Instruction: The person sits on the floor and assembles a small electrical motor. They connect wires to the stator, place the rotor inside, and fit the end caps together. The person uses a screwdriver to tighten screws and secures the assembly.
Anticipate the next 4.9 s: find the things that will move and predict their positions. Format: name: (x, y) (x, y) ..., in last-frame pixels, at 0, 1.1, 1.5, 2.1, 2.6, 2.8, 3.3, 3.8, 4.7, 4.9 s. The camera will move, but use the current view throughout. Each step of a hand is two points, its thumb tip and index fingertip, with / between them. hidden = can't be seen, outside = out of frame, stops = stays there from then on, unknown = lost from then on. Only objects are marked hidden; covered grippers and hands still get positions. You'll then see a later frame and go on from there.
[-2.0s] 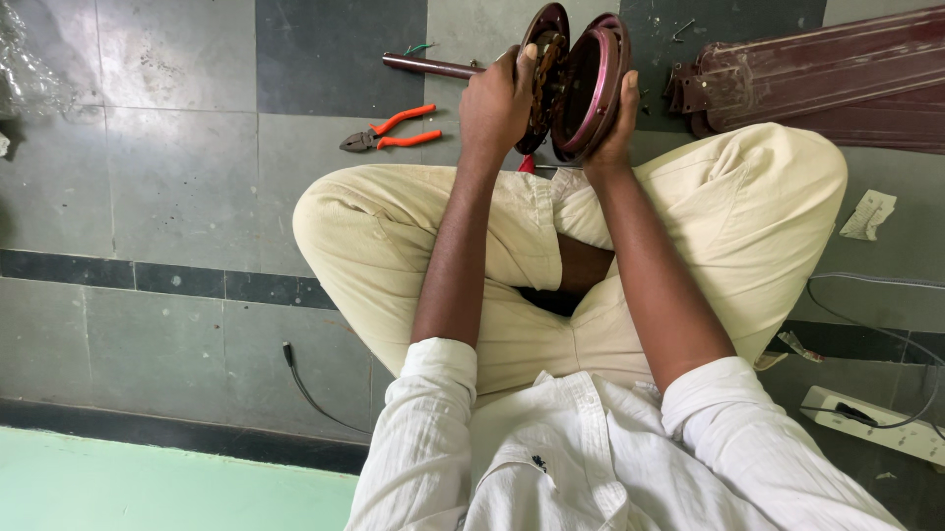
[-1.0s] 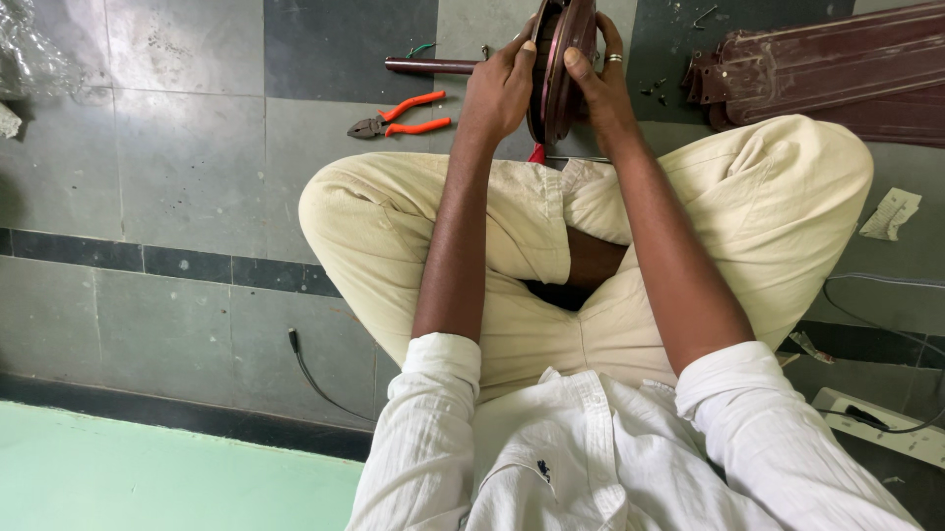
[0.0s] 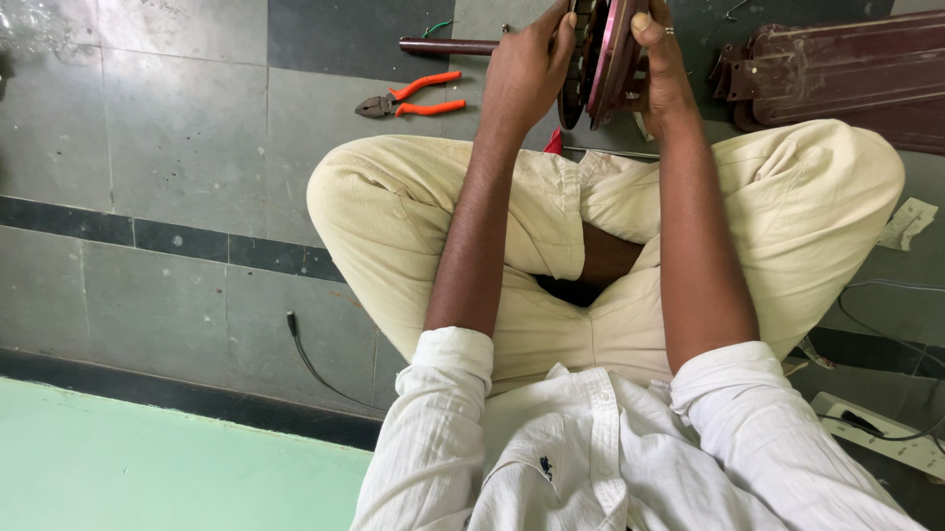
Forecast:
maroon fan motor housing with stator and shaft: (577, 53) (574, 52) (575, 53) (577, 54) (585, 46) (580, 49) (574, 49) (576, 50) (594, 70) (610, 51)
round maroon motor end cover with rotor ring: (614, 53) (596, 54) (594, 56) (601, 66) (605, 63) (599, 64) (593, 61) (594, 65) (615, 99) (622, 102)
left hand: (569, 20)/outside (569, 15)/(569, 21) (569, 16)/(567, 19) (563, 29)/(564, 7) (569, 71)/(569, 54) (573, 80)/(566, 50) (570, 76)/(560, 48) (569, 77)/(562, 51) (620, 82)/(589, 74) (650, 88)/(631, 69)
right hand: (639, 33)/outside (596, 54)/outside (603, 43)/(624, 8) (603, 43)/(618, 14) (607, 40)/(619, 17) (609, 39)/(611, 17) (610, 39)/outside (607, 39)/(626, 11) (577, 27)/(594, 41) (641, 14)/(647, 39)

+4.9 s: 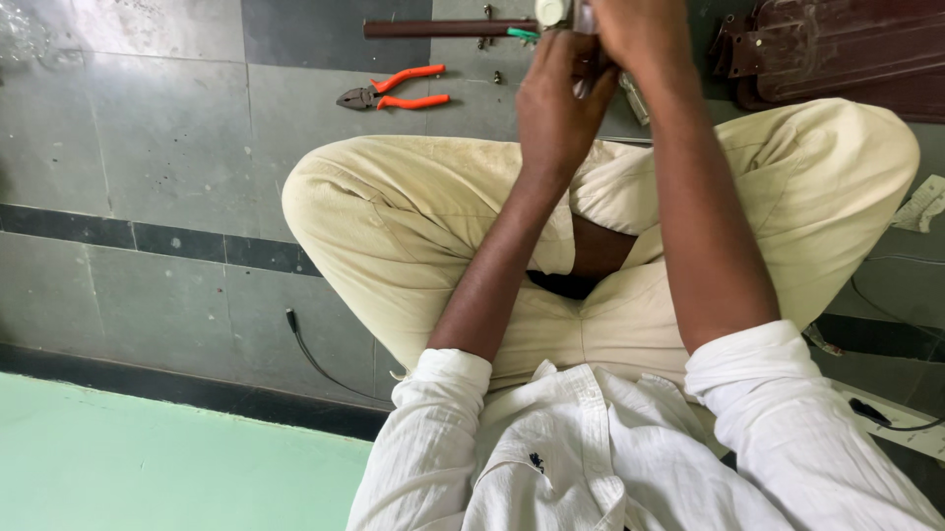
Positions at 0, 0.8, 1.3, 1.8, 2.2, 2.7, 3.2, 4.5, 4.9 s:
maroon fan motor housing with stator and shaft: (579, 27) (620, 35) (608, 43) (604, 41) (592, 32) (576, 29) (578, 23) stops
round maroon motor end cover with rotor ring: (599, 78) (620, 85) (606, 92) (603, 85) (592, 81) (578, 87) (578, 91) (582, 102) (581, 99)
left hand: (617, 67)/(595, 48) (525, 27)/(557, 13) (519, 28)/(540, 12) (535, 9)/(546, 25) (529, 4)/(536, 3) (510, 12)/(520, 16) (518, 6)/(517, 14) (525, 10)/(514, 21) (524, 9)/(511, 20)
right hand: outside/(625, 9) outside outside outside outside outside outside/(631, 10) (642, 5)/(654, 13) (643, 7)/(653, 13)

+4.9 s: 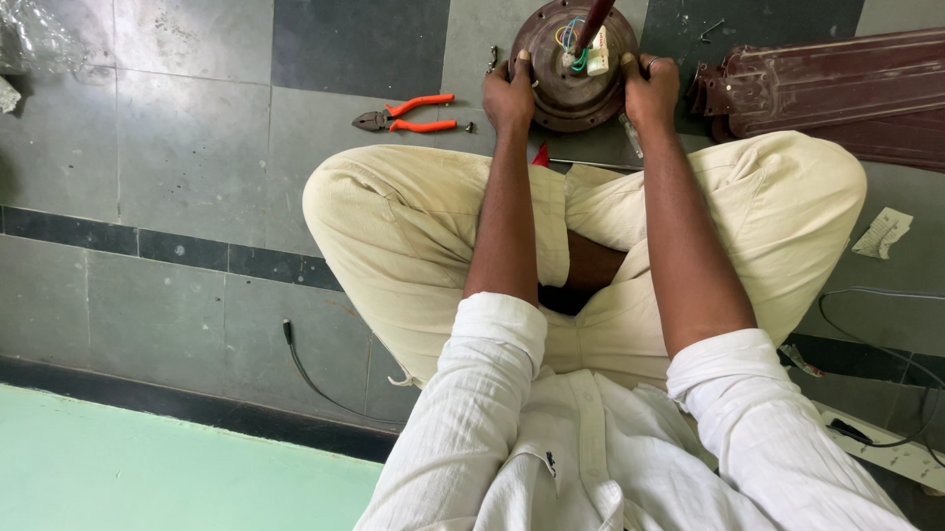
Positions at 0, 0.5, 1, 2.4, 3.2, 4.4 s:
left hand: (525, 52)/(513, 62) (523, 54)/(512, 62) (527, 55)/(503, 61) (542, 106)/(516, 64) (601, 92)/(580, 48) (524, 105)/(513, 92)
right hand: (627, 57)/(636, 64) (625, 59)/(628, 69) (671, 46)/(674, 40) (617, 111)/(619, 108) (624, 103)/(631, 99) (598, 107)/(599, 97)

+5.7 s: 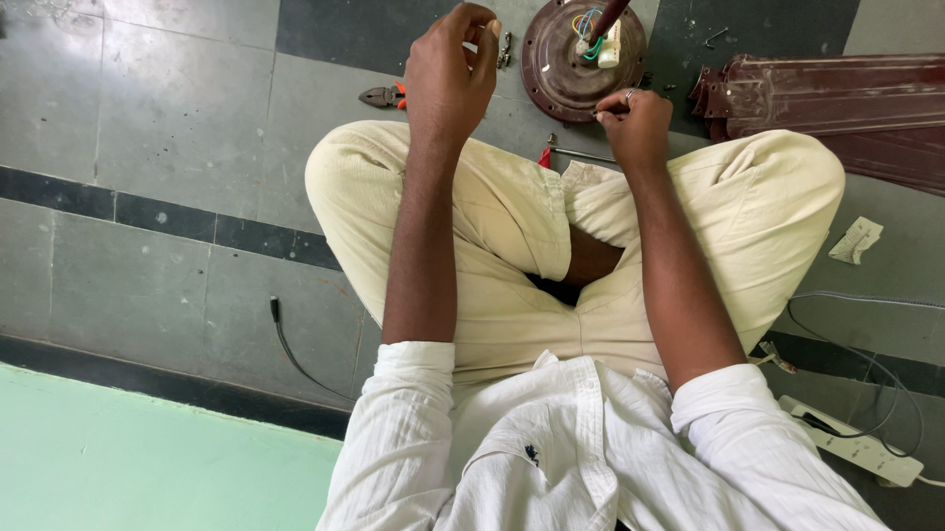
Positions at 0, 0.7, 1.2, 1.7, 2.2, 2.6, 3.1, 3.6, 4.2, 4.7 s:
left hand: (494, 23)/(490, 21) (498, 29)/(491, 26) (499, 31)/(492, 30) (497, 37)/(492, 33) (498, 38)/(493, 33) (499, 45)/(494, 34) (502, 42)/(493, 36) (496, 50)/(485, 40) (498, 58)/(492, 45) (596, 80)/(521, 8)
right hand: (598, 113)/(599, 106) (598, 112)/(599, 104) (594, 117)/(598, 104) (601, 113)/(602, 102) (598, 114)/(601, 107) (592, 119)/(603, 110) (619, 103)/(625, 101) (664, 87)/(667, 78) (669, 81)/(668, 74) (653, 49)/(641, 51)

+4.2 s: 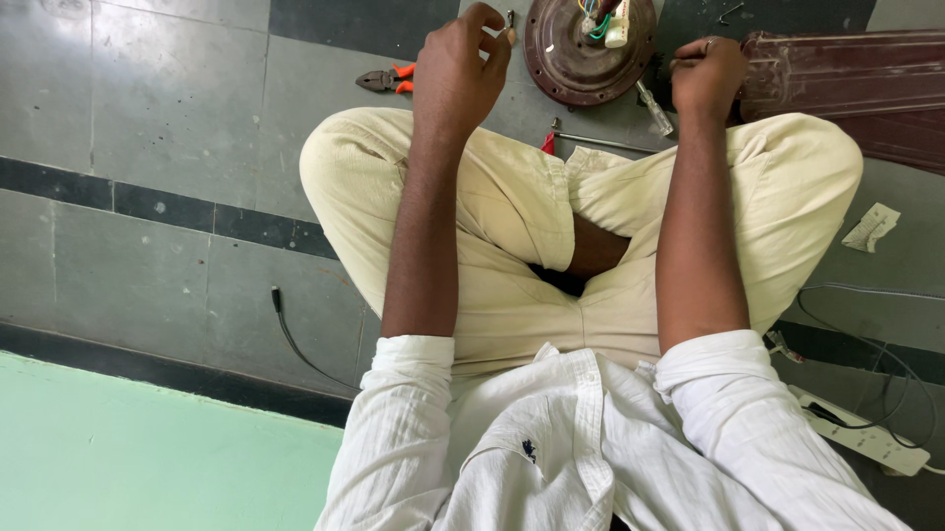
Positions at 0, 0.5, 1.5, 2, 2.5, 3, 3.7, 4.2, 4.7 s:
maroon fan motor housing with stator and shaft: (589, 43) (601, 44) (609, 38) (614, 37) (615, 32) (574, 17) (549, 16) (559, 17) (562, 21)
round maroon motor end cover with rotor ring: (588, 102) (598, 103) (628, 82) (662, 55) (700, 25) (669, 15) (714, 7) stops
left hand: (502, 41)/(496, 26) (606, 62)/outside (627, 27)/outside (622, 17)/outside outside outside outside outside outside
right hand: (683, 62)/(682, 54) (666, 28)/(654, 31) (681, 25)/(659, 32) (683, 11)/(644, 17) outside (672, 12)/(646, 51) (706, 22)/(694, 47) (674, 58)/(682, 44) (662, 14)/(682, 5)

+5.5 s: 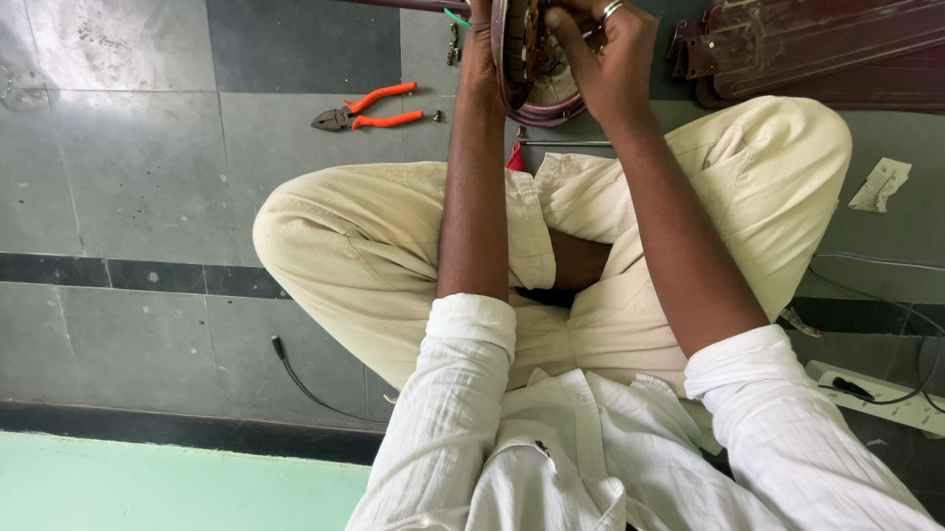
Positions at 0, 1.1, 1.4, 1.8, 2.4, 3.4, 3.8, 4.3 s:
maroon fan motor housing with stator and shaft: (515, 38) (512, 33) (536, 43) (550, 48) (621, 22) (560, 52) (553, 59) (553, 59)
left hand: outside/(525, 2) outside (514, 2)/(495, 1) (546, 18)/outside (346, 20)/outside (522, 32)/(514, 29) (524, 39)/(513, 57) (531, 39)/(507, 58)
right hand: (562, 19)/(561, 11) outside (540, 35)/(542, 28) (579, 27)/(581, 34) (686, 1)/outside (622, 13)/(612, 12) (605, 29)/(598, 38) (594, 21)/(609, 21)

